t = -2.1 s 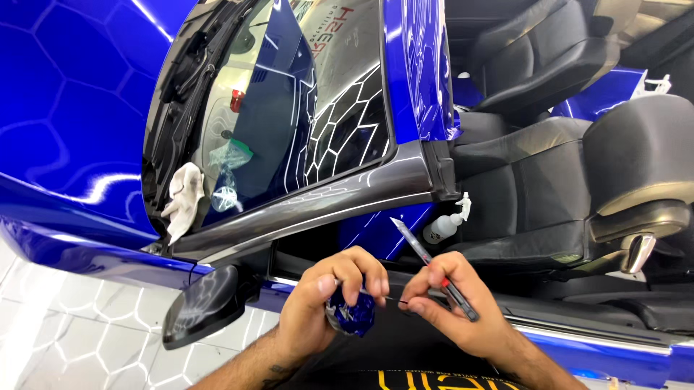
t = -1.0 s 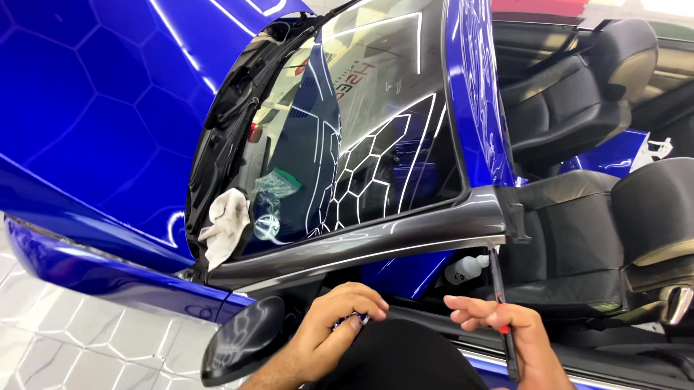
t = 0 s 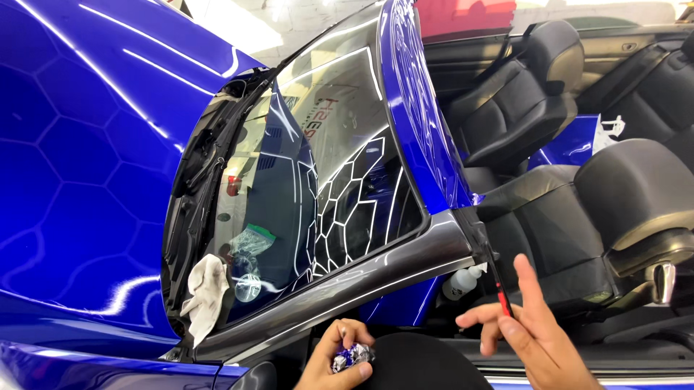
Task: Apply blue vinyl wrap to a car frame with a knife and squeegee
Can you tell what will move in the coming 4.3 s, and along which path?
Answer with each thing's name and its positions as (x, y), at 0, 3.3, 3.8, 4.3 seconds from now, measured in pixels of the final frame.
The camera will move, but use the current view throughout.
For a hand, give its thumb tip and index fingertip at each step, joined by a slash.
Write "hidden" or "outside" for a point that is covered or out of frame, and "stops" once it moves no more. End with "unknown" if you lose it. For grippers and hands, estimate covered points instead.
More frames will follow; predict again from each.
black and red craft knife: (502, 298) (547, 281) (555, 260) (543, 245)
right hand: (504, 320)/(523, 254) (548, 299)/(532, 286) (560, 277)/(546, 270) (517, 243)/(526, 267)

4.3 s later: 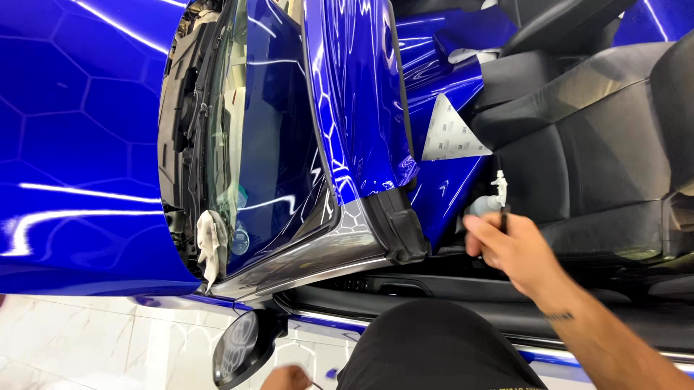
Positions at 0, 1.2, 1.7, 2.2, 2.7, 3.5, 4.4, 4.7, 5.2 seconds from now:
black and red craft knife: (504, 222) (441, 166) (441, 165) (441, 167) (433, 168) (433, 177) (358, 210) (486, 193) (442, 179)
long wrinkled blue vinyl strip: (358, 87) (363, 85) (367, 87) (364, 92) (361, 83) (352, 68) (339, 56) (349, 56) (353, 85)
left hand: (313, 382)/(303, 380) (343, 145)/(352, 144) (343, 167)/(349, 148) (355, 181)/(362, 176) (376, 181)/(411, 135) (360, 202)/(400, 154) (392, 189)/(435, 147) (374, 134)/(372, 124) (352, 168)/(356, 166)
right hand: (467, 219)/(474, 252) (412, 162)/(410, 184) (413, 160)/(411, 185) (414, 163)/(413, 186) (400, 175)/(417, 193) (404, 173)/(437, 201) (345, 223)/(359, 163) (444, 194)/(449, 139) (413, 176)/(413, 169)

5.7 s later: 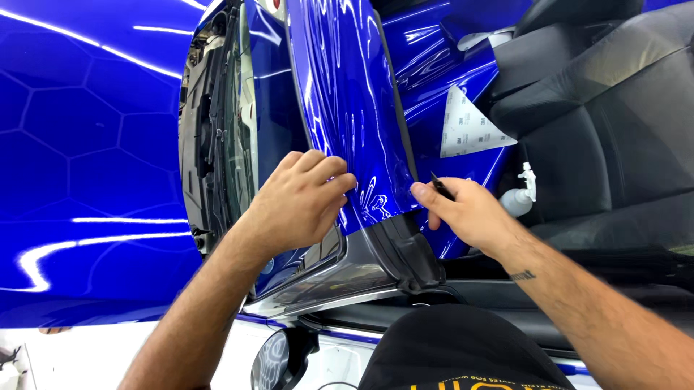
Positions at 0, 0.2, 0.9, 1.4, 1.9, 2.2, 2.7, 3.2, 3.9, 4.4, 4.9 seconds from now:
black and red craft knife: (444, 191) (434, 188) (447, 186) (451, 192) (471, 189) (483, 191) (442, 148) (442, 185) (440, 192) (439, 190) (435, 187)
long wrinkled blue vinyl strip: (349, 108) (351, 111) (356, 106) (353, 108) (358, 113) (350, 111) (354, 110) (348, 113) (350, 113) (348, 119) (347, 125)
left hand: (346, 198)/(351, 186) (349, 207)/(357, 199) (344, 171)/(358, 173) (305, 142)/(329, 135) (324, 129)/(344, 136) (341, 166)/(355, 174) (313, 150)/(338, 141) (344, 210)/(366, 211) (330, 182)/(344, 167) (336, 209)/(358, 209) (343, 216)/(366, 220)
right hand: (418, 189)/(421, 210) (406, 185)/(414, 204) (411, 188)/(413, 211) (421, 189)/(420, 212) (439, 190)/(435, 205) (450, 192)/(444, 204) (415, 150)/(419, 164) (410, 187)/(417, 211) (407, 192)/(418, 215) (405, 190)/(418, 213) (402, 194)/(414, 212)

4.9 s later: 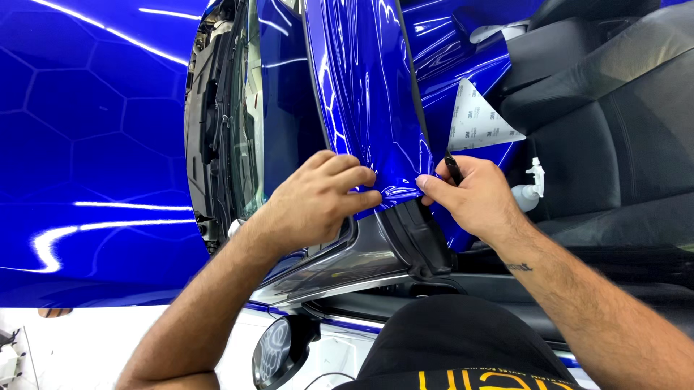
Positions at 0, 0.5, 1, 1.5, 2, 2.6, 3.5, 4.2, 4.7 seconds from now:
black and red craft knife: (453, 170) (483, 182) (529, 191) (536, 196) (542, 197) (550, 198) (554, 207) (561, 203) (578, 205)
left hand: (360, 195)/(382, 201) (362, 193)/(384, 198) (351, 184)/(376, 186) (345, 203)/(381, 207) (364, 205)/(387, 211) (341, 152)/(359, 145) (373, 226)/(375, 211) (362, 155)/(361, 151) (358, 150)/(355, 145)
right hand: (419, 177)/(430, 195) (445, 178)/(450, 204) (487, 192)/(490, 204) (492, 199)/(497, 212) (499, 199)/(502, 210) (509, 200)/(512, 209) (512, 208)/(517, 217) (520, 203)/(524, 216) (536, 203)/(539, 216)

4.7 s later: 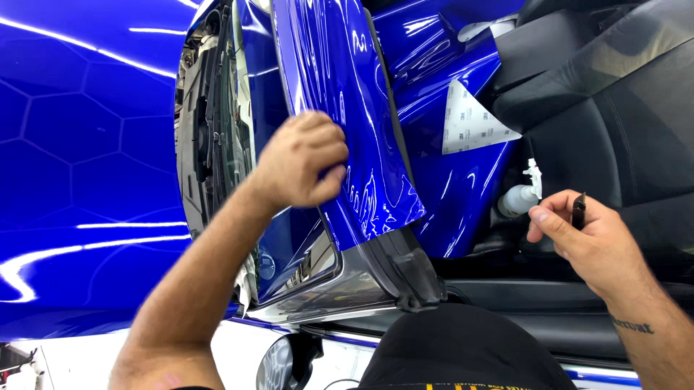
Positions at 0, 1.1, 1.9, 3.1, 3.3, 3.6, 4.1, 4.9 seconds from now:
black and red craft knife: (578, 212) (568, 320) (565, 305) (369, 208) (331, 220) (403, 206) (359, 222) (357, 222)
long wrinkled blue vinyl strip: (349, 108) (312, 152) stops
left hand: (340, 170)/(338, 163) outside (336, 256)/(317, 241) (315, 259)/(311, 245) (317, 258)/(309, 247) (311, 255)/(306, 255) (318, 244)/(304, 247) (322, 248)/(305, 246)
right hand: (534, 211)/(538, 224) (582, 346)/(555, 316) (586, 350)/(551, 260) (374, 221)/(359, 217) (316, 280)/(352, 203) (410, 214)/(395, 196) (367, 230)/(358, 215) (363, 230)/(358, 214)

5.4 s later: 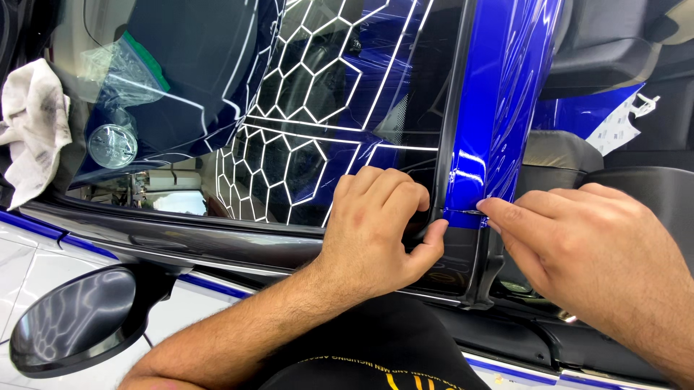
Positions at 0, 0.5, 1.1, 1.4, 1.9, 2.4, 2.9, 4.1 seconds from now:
black and red craft knife: (479, 213) (479, 213) (483, 215) (489, 215) (499, 218) (506, 218) (502, 214) (500, 216)
right hand: (496, 228)/(489, 209) (504, 229)/(492, 209) (512, 228)/(497, 210) (520, 228)/(504, 211) (527, 226)/(514, 213) (529, 219)/(521, 210) (526, 216)/(513, 206) (514, 217)/(505, 204)

